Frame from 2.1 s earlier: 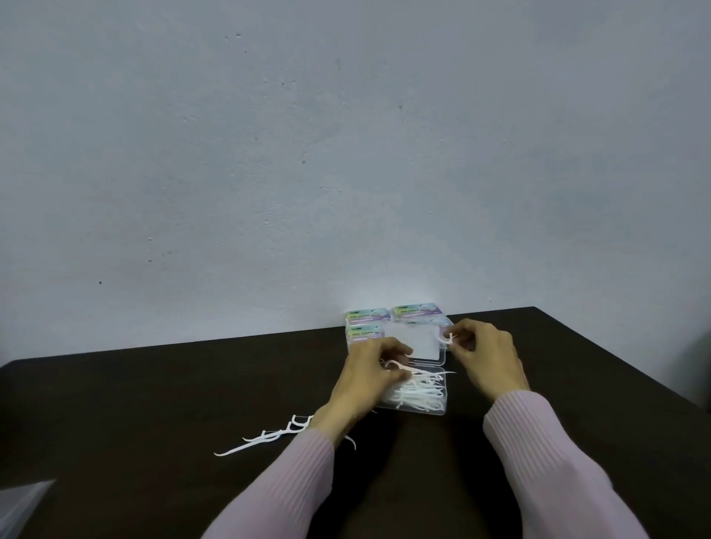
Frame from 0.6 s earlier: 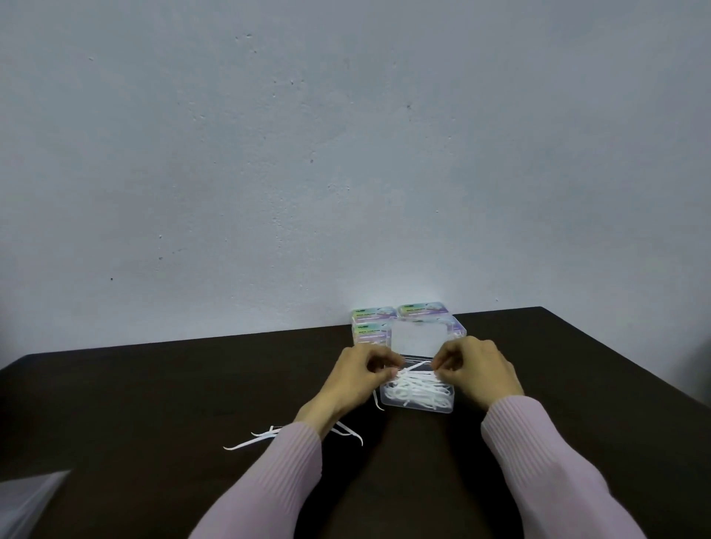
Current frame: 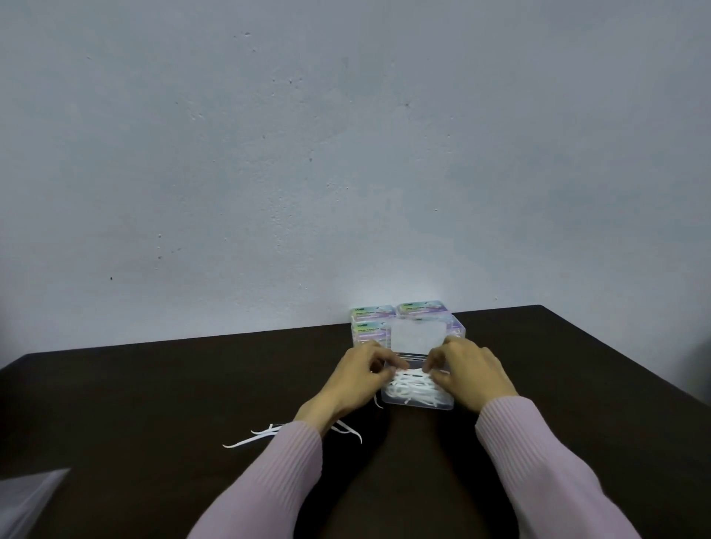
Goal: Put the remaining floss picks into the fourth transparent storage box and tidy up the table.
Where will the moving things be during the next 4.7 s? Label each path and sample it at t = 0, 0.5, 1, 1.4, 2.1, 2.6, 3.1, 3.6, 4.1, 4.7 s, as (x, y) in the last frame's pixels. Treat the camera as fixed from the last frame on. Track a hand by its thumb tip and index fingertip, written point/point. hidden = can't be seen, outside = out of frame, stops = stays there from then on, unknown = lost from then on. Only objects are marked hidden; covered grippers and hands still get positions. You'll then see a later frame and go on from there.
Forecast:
small bunch of white floss picks: (257, 437) (257, 437) (257, 437) (253, 438) (265, 423) (269, 406) (335, 379) (406, 364) hidden hidden
small bunch of white floss picks: (345, 429) (345, 429) (345, 429) (328, 417) (336, 413) (333, 404) (386, 356) (433, 359) hidden hidden
left hand: (393, 366)/(409, 364) (374, 365)/(395, 358) (286, 396)/(303, 387) (262, 444)/(277, 417) (269, 413)/(266, 412) (270, 395)/(268, 400) (330, 372)/(333, 371) (402, 363)/(404, 358) (404, 343)/(404, 339) (397, 366)/(392, 341)
right hand: (426, 363)/(419, 360) (409, 354)/(398, 351) (361, 389)/(355, 373) (313, 421)/(332, 405) (346, 403)/(350, 390) (343, 390)/(344, 386) (391, 350)/(391, 345) (433, 353)/(426, 347) (468, 340)/(465, 342) (443, 326)/(444, 324)

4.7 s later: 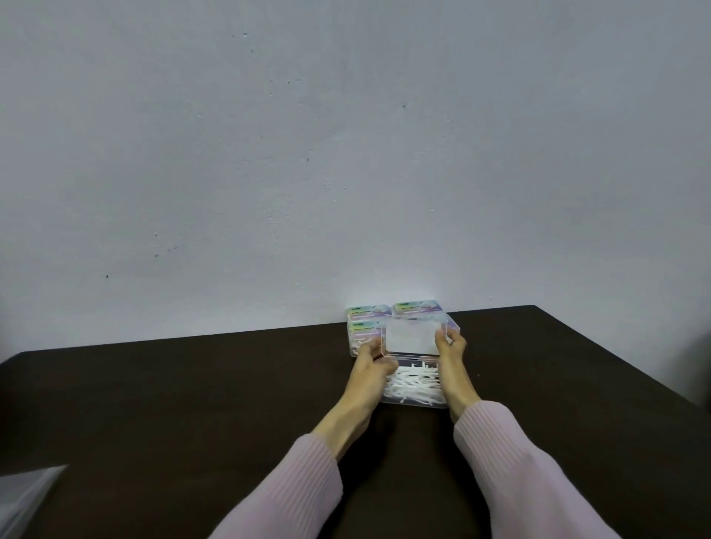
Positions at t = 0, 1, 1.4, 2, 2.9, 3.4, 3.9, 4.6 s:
transparent floss pick box with hinged lid: (413, 376) (410, 368) (416, 362) (320, 366) stops
clear plastic bags: (22, 498) (22, 498) (22, 498) (22, 498) (22, 498) (22, 498) (22, 498) outside
left hand: (393, 364)/(388, 340) (398, 362)/(381, 330) (405, 349)/(410, 341) (383, 318)/(367, 305) (384, 331)/(374, 311) (307, 335)/(306, 316) (255, 353)/(265, 334) outside
right hand: (438, 325)/(439, 323) (437, 349)/(429, 336) (435, 345)/(419, 337) (437, 320)/(459, 306) (391, 325)/(396, 307) (314, 332)/(329, 314) (261, 352)/(257, 337) outside

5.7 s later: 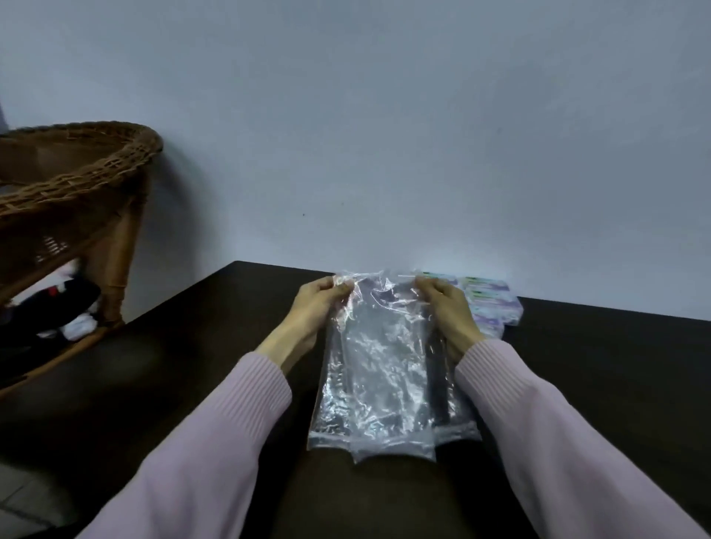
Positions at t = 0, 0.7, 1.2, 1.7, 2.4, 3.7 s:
clear plastic bags: (383, 367) (412, 362) (398, 340) (377, 338) (282, 299) outside
left hand: (353, 287)/(357, 289) (383, 272)/(389, 284) (375, 299)/(385, 296) (357, 299)/(368, 312) (230, 276)/(264, 299) outside
right hand: (415, 276)/(406, 280) (435, 311)/(434, 307) (430, 319)/(416, 298) (425, 305)/(402, 289) (321, 296)/(307, 283) (46, 484)/(30, 413)

